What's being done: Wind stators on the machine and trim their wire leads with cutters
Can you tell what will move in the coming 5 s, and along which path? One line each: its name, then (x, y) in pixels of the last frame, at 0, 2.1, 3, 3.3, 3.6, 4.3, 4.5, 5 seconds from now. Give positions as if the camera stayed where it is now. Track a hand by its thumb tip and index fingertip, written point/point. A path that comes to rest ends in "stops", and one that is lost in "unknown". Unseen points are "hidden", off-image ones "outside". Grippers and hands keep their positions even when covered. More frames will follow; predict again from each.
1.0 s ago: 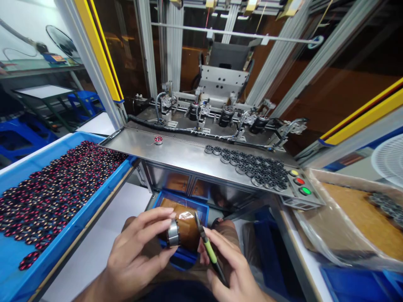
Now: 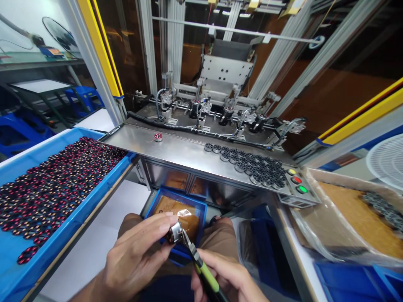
wound stator with red and copper coils: (175, 232) (145, 234) (14, 245) (14, 254) hidden hidden hidden hidden
wound stator with red and copper coils: (158, 137) (158, 137) (158, 137) (158, 137) (158, 137) (160, 138) (159, 137) (150, 207)
left hand: (167, 239)/(175, 225) (134, 255)/(140, 205) (27, 243)/(27, 230) (24, 256)/(28, 224) (41, 215)/(38, 188) (164, 137)/(166, 133) (167, 136)/(167, 130) (152, 218)/(129, 191)

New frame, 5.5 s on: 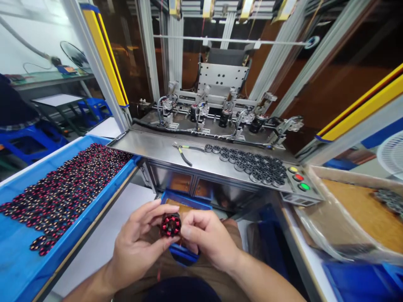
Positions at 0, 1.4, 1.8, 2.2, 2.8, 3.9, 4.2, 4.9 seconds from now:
wound stator with red and copper coils: (171, 226) (181, 231) (180, 225) (183, 226) (177, 219) (182, 230) (180, 231) (176, 228)
left hand: (172, 236)/(157, 201) (186, 243)/(175, 199) (180, 234)/(171, 197) (179, 237)/(175, 204) (186, 232)/(182, 209) (179, 234)/(183, 216) (181, 237)/(184, 218) (182, 233)/(181, 213)
right hand: (181, 228)/(187, 238) (188, 230)/(195, 240) (192, 248)/(198, 248) (190, 223)/(198, 230) (194, 227)/(195, 236) (189, 232)/(192, 220) (194, 223)/(192, 227) (191, 227)/(192, 233)

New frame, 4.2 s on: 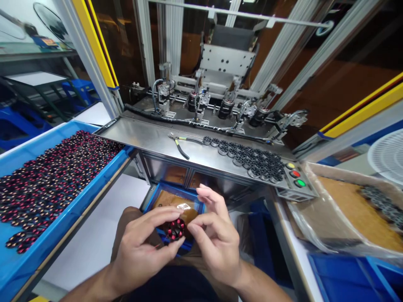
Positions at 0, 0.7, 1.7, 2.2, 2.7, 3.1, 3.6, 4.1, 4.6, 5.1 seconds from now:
wound stator with red and copper coils: (176, 229) (172, 227) (169, 232) (168, 229) (179, 241) (180, 236) (178, 240) (179, 235) (183, 227) (186, 219)
left hand: (176, 236)/(181, 218) (178, 233)/(178, 213) (173, 243)/(179, 217) (174, 236)/(173, 213) (182, 260)/(189, 229) (185, 253)/(189, 223) (185, 256)/(187, 226) (189, 255)/(178, 222) (187, 259)/(181, 202) (175, 226)/(192, 215)
right hand: (192, 222)/(190, 227) (188, 228)/(189, 235) (186, 234)/(182, 233) (185, 246)/(184, 248) (181, 283)/(176, 246) (195, 250)/(192, 250) (188, 273)/(186, 251) (204, 244)/(196, 242) (201, 225)/(195, 233) (203, 223)/(198, 232)

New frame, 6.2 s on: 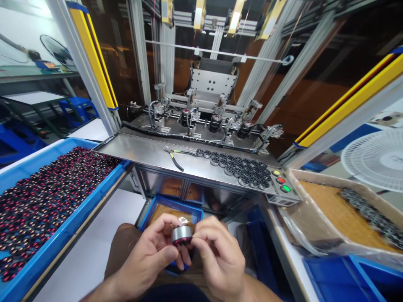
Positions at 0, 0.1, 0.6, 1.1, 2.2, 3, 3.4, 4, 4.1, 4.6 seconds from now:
wound stator with red and copper coils: (182, 235) (181, 234) (182, 240) (179, 239) (183, 250) (186, 242) (185, 253) (186, 249) (187, 246) (182, 249)
left hand: (177, 250)/(183, 232) (180, 255)/(180, 231) (180, 254)/(172, 223) (178, 253)/(171, 224) (177, 243)/(187, 244) (182, 246)/(183, 236) (177, 225)/(195, 246) (181, 222)/(198, 255) (187, 231)/(199, 253) (183, 222)/(202, 259)
right hand: (198, 236)/(193, 246) (197, 233)/(193, 246) (191, 230)/(191, 244) (189, 230)/(188, 244) (198, 249)/(192, 252) (198, 245)/(193, 243) (200, 243)/(196, 248) (203, 237)/(199, 244) (204, 236)/(199, 243) (200, 233)/(195, 242)

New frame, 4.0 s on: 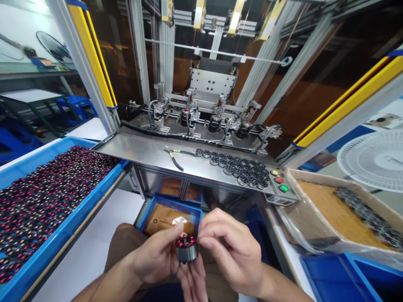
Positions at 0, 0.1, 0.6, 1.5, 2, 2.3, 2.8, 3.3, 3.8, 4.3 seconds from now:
wound stator with red and copper coils: (187, 248) (188, 245) (183, 248) (179, 216) (176, 217) (182, 229) (186, 233) (183, 232) (182, 254) (157, 245)
left hand: (182, 221)/(199, 254) (188, 231)/(200, 252) (183, 222)/(202, 258) (177, 225)/(175, 213) (172, 228)/(171, 215) (176, 249)/(175, 215) (187, 246)/(190, 220) (180, 241)/(186, 220) (175, 264)/(190, 245) (154, 255)/(163, 235)
right hand: (204, 236)/(200, 243) (205, 235)/(200, 242) (201, 232)/(196, 242) (196, 217)/(197, 231) (188, 228)/(178, 239) (193, 230)/(176, 231) (191, 249)/(192, 226) (212, 229)/(208, 232) (214, 234)/(206, 241) (186, 234)/(182, 241)

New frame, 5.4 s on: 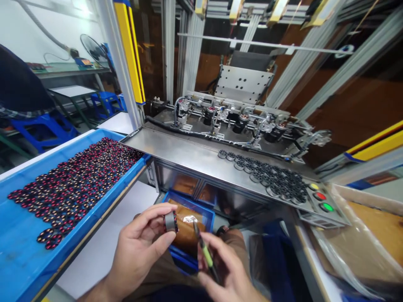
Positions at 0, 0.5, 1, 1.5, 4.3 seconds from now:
wound stator with red and copper coils: (171, 222) (184, 229) (184, 231) (184, 233) (188, 240)
green and black wire cutters: (207, 254) (204, 269) (208, 269) (204, 275) (214, 278)
left hand: (171, 233)/(169, 211) (186, 239)/(186, 218) (180, 236)/(184, 223) (180, 241)/(186, 233) (174, 245)/(187, 241)
right hand: (204, 272)/(202, 231) (212, 294)/(199, 248) (212, 283)/(203, 245) (207, 291)/(198, 249) outside/(203, 264)

